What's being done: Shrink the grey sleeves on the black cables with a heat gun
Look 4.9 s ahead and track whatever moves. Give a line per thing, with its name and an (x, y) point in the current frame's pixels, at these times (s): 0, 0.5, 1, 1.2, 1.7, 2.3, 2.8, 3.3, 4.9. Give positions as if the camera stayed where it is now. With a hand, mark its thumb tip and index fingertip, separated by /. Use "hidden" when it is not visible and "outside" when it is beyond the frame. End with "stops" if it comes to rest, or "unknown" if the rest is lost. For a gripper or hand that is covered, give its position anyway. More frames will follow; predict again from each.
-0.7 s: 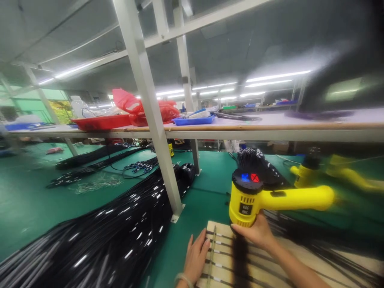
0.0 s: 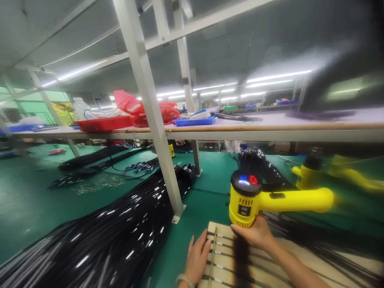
yellow heat gun: (263, 201) (267, 205) (266, 206) (264, 205) (264, 205) (263, 206) (262, 202) (261, 199) (272, 213)
right hand: (234, 225)/(234, 213) (238, 230)/(238, 220) (237, 233)/(236, 222) (236, 231)/(236, 220) (236, 231)/(234, 220) (235, 232)/(233, 221) (235, 227)/(234, 216) (235, 223)/(235, 212) (240, 245)/(237, 232)

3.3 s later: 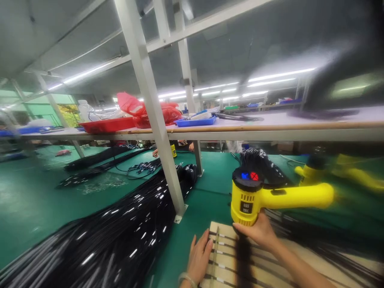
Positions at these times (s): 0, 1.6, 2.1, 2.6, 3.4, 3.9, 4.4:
yellow heat gun: (262, 198) (273, 213) (282, 217) (274, 210) (264, 200) (263, 200) (270, 211)
right hand: (236, 222)/(236, 211) (241, 245)/(238, 232) (249, 246)/(247, 233) unknown

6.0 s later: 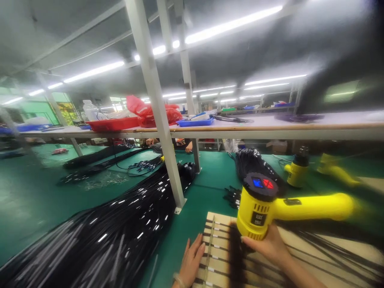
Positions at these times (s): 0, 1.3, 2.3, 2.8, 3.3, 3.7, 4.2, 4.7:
yellow heat gun: (275, 209) (259, 205) (261, 208) (270, 212) (263, 209) (258, 207) (254, 199) (251, 193)
right hand: (244, 237)/(243, 223) (230, 233)/(229, 218) (233, 238)/(231, 223) (240, 241)/(240, 227) unknown

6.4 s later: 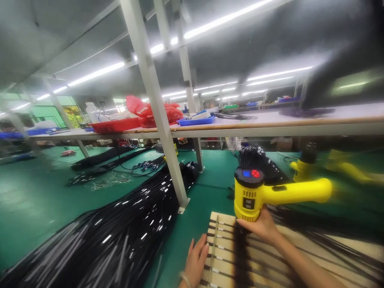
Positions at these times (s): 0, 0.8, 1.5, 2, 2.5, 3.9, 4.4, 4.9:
yellow heat gun: (263, 194) (271, 198) (281, 221) (277, 222) (271, 216) (276, 223) (282, 225) (284, 228)
left hand: (208, 245)/(208, 235) (209, 244)/(209, 234) (205, 261)/(204, 247) (207, 262)/(206, 248) stops
right hand: (240, 223)/(240, 211) (243, 224)/(243, 209) (247, 252)/(245, 232) (243, 254)/(244, 237) (239, 251)/(240, 228) (244, 258)/(243, 236) (249, 260)/(247, 232) (249, 264)/(248, 237)

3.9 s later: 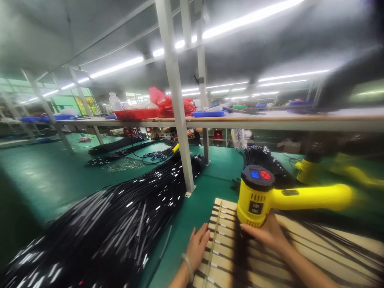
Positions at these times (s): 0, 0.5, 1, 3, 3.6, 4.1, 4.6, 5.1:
yellow heat gun: (272, 199) (277, 202) (278, 202) (273, 193) (274, 194) (277, 197) (284, 206) (290, 213)
left hand: (209, 232)/(209, 224) (209, 231)/(209, 224) (209, 231)/(209, 224) (209, 231)/(209, 225) (210, 231)/(209, 225) (210, 232)/(210, 224) (210, 232)/(210, 224) (206, 243)/(204, 232)
right hand: (243, 224)/(243, 209) (246, 226)/(247, 207) (246, 228)/(247, 209) (243, 216)/(242, 203) (244, 215)/(244, 203) (246, 219)/(248, 204) (249, 231)/(252, 214) (252, 244)/(255, 223)

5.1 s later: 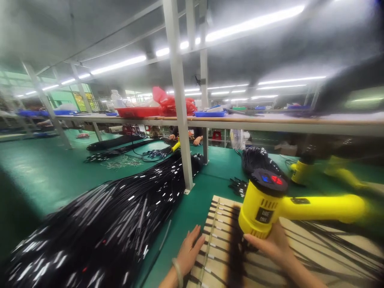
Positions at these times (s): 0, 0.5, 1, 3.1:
yellow heat gun: (283, 207) (280, 208) (275, 206) (278, 219)
left hand: (204, 236)/(202, 226) (204, 241)/(204, 231) (205, 241)/(205, 232) (205, 244)/(208, 235)
right hand: (247, 235)/(251, 216) (245, 234)/(247, 219) (241, 231)/(244, 212) (249, 243)/(247, 228)

